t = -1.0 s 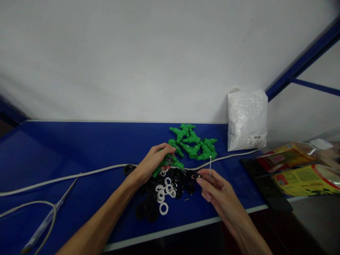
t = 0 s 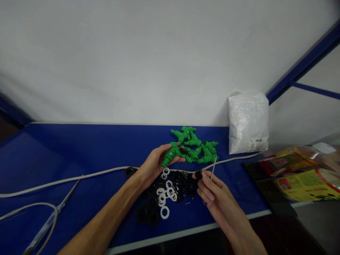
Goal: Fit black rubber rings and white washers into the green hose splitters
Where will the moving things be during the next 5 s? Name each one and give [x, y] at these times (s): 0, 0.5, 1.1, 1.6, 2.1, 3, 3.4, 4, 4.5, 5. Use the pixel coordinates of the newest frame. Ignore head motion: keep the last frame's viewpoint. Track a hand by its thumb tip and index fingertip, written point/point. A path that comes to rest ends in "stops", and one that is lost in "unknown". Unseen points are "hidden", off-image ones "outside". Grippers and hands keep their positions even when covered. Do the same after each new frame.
small red-handled screwdriver: [212, 175] [203, 172] [190, 158] [185, 161] [183, 157] [186, 157] [185, 161] [180, 160] [176, 162] [178, 162]
black valve knob: [199, 175] [190, 174] [175, 157] [175, 156] hidden hidden hidden hidden [168, 157] [167, 158]
left hand: [172, 144]/[181, 146] [174, 142]/[179, 145] [175, 144]/[182, 147] [173, 144]/[177, 144] [172, 142]/[174, 140] [173, 144]/[175, 141] [173, 142]/[177, 142] [170, 142]/[174, 143] [172, 142]/[181, 144] [170, 143]/[179, 145]
right hand: [201, 174]/[198, 176] [193, 172]/[190, 175] [177, 159]/[175, 159] [178, 158]/[175, 159] [176, 154]/[176, 164] [176, 155]/[177, 165] [176, 160]/[175, 165] [172, 159]/[171, 166] [169, 163]/[168, 160] [168, 165]/[168, 158]

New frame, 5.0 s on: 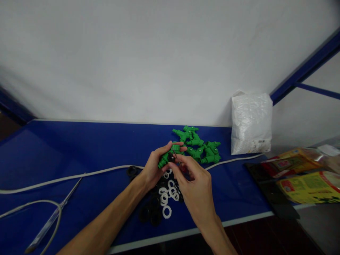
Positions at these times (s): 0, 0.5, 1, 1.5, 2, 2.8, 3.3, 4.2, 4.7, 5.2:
green hose splitter: [171, 154] [171, 154] [171, 154] [172, 151] [169, 151] [167, 152] [168, 152] [165, 150] stops
small red-handled screwdriver: [182, 162] [187, 165] [171, 167] [177, 160] [179, 158] [188, 163] [189, 162] hidden hidden [175, 154]
left hand: [174, 142]/[183, 144] [174, 140]/[184, 144] [175, 142]/[184, 144] [169, 143]/[177, 142] [170, 140]/[177, 139] [170, 139]/[178, 140] [171, 140]/[178, 140] [168, 143]/[172, 146] unknown
right hand: [172, 164]/[172, 158] [178, 163]/[181, 155] [171, 162]/[173, 169] [170, 157]/[171, 172] [170, 154]/[170, 170] [199, 169]/[186, 162] [199, 169]/[187, 160] [181, 158]/[177, 161] [184, 155]/[173, 154] [189, 157]/[174, 155]

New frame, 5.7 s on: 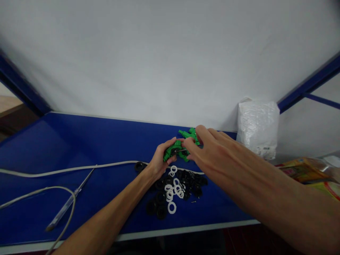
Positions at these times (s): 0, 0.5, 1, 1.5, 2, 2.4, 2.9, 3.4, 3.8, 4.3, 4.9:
right hand: [200, 149]/[191, 150] [200, 150]/[189, 149] [202, 150]/[189, 147] [201, 149]/[191, 149] [196, 152]/[184, 153] [197, 154]/[193, 158] [196, 152]/[185, 152] [211, 161]/[183, 151] [200, 152]/[187, 151] [197, 151]/[183, 149] [195, 151]/[188, 158]

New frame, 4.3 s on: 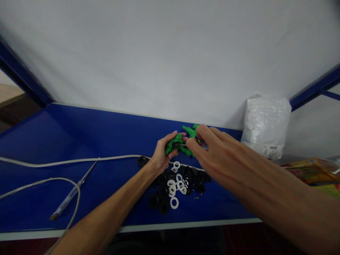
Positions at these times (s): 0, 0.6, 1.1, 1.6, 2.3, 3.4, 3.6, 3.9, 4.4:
left hand: [177, 132]/[180, 144] [178, 133]/[184, 139] [178, 134]/[186, 137] [179, 134]/[184, 140] [178, 133]/[184, 141] [179, 133]/[181, 145] [179, 134]/[181, 142] [178, 133]/[182, 140] [178, 133]/[185, 140]
right hand: [204, 148]/[189, 146] [203, 148]/[194, 155] [206, 149]/[191, 145] [204, 149]/[190, 147] [205, 148]/[187, 148] [207, 148]/[193, 153] [205, 150]/[196, 154] [207, 151]/[196, 156] [208, 153]/[189, 151]

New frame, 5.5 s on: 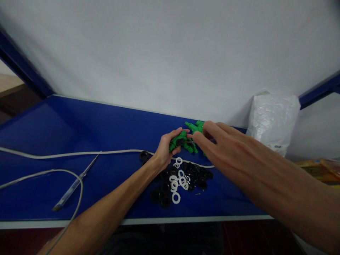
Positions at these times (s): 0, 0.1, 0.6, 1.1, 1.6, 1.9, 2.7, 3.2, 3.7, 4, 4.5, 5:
small red-handled screwdriver: [193, 142] [193, 142] [196, 143] [197, 143] [199, 145] [198, 147] [199, 146] [201, 147] [227, 184] [227, 185] [231, 184] [231, 184]
black valve knob: [180, 142] [180, 142] [180, 142] [180, 143] [179, 142] [179, 142] [179, 142] [180, 141] [176, 137] [174, 136] [176, 136] [179, 138]
left hand: [182, 129]/[189, 135] [182, 129]/[188, 136] [182, 129]/[187, 136] [182, 129]/[187, 135] [181, 127]/[189, 131] [182, 127]/[189, 131] [182, 127]/[188, 130] [181, 125]/[188, 127] [179, 122]/[188, 125] [177, 122]/[187, 124] [179, 122]/[188, 126] [183, 124]/[187, 125]
right hand: [210, 142]/[192, 138] [208, 143]/[192, 140] [214, 150]/[193, 142] [217, 151]/[199, 145] [211, 151]/[203, 150] [200, 149]/[200, 151] [207, 148]/[199, 150] [203, 147]/[202, 154] [231, 185]/[225, 185] [226, 189]/[218, 181] [227, 188]/[220, 181] [225, 189]/[221, 180]

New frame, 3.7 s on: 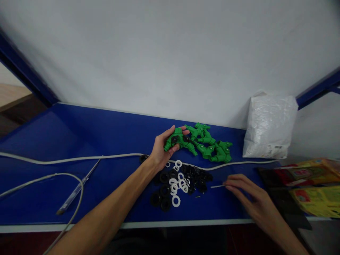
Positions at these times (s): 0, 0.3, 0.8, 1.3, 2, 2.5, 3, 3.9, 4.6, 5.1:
green hose splitter: [176, 139] [175, 137] [177, 138] [180, 139] [182, 139] [181, 137] [187, 138] [190, 139] [187, 144] [184, 146]
black valve knob: [175, 140] [172, 139] [175, 139] [177, 141] [180, 141] [178, 140] [186, 141] [186, 142] [184, 146] hidden
small black rubber ring: hidden hidden hidden hidden hidden hidden hidden [156, 176] [176, 133] [181, 130]
left hand: [176, 126]/[186, 128] [175, 126]/[185, 127] [177, 126]/[185, 129] [181, 127]/[185, 128] [181, 129]/[187, 129] [182, 127]/[188, 127] [170, 118]/[171, 121] [156, 181]/[160, 181] [176, 129]/[176, 130] [180, 128]/[182, 128]
right hand: [230, 187]/[225, 187] [227, 191]/[218, 183] [227, 191]/[221, 183] [225, 191]/[221, 182] [234, 188]/[229, 178] [185, 136]/[183, 127] [190, 137]/[186, 131] [187, 143]/[192, 140] [181, 146]/[174, 140] unknown

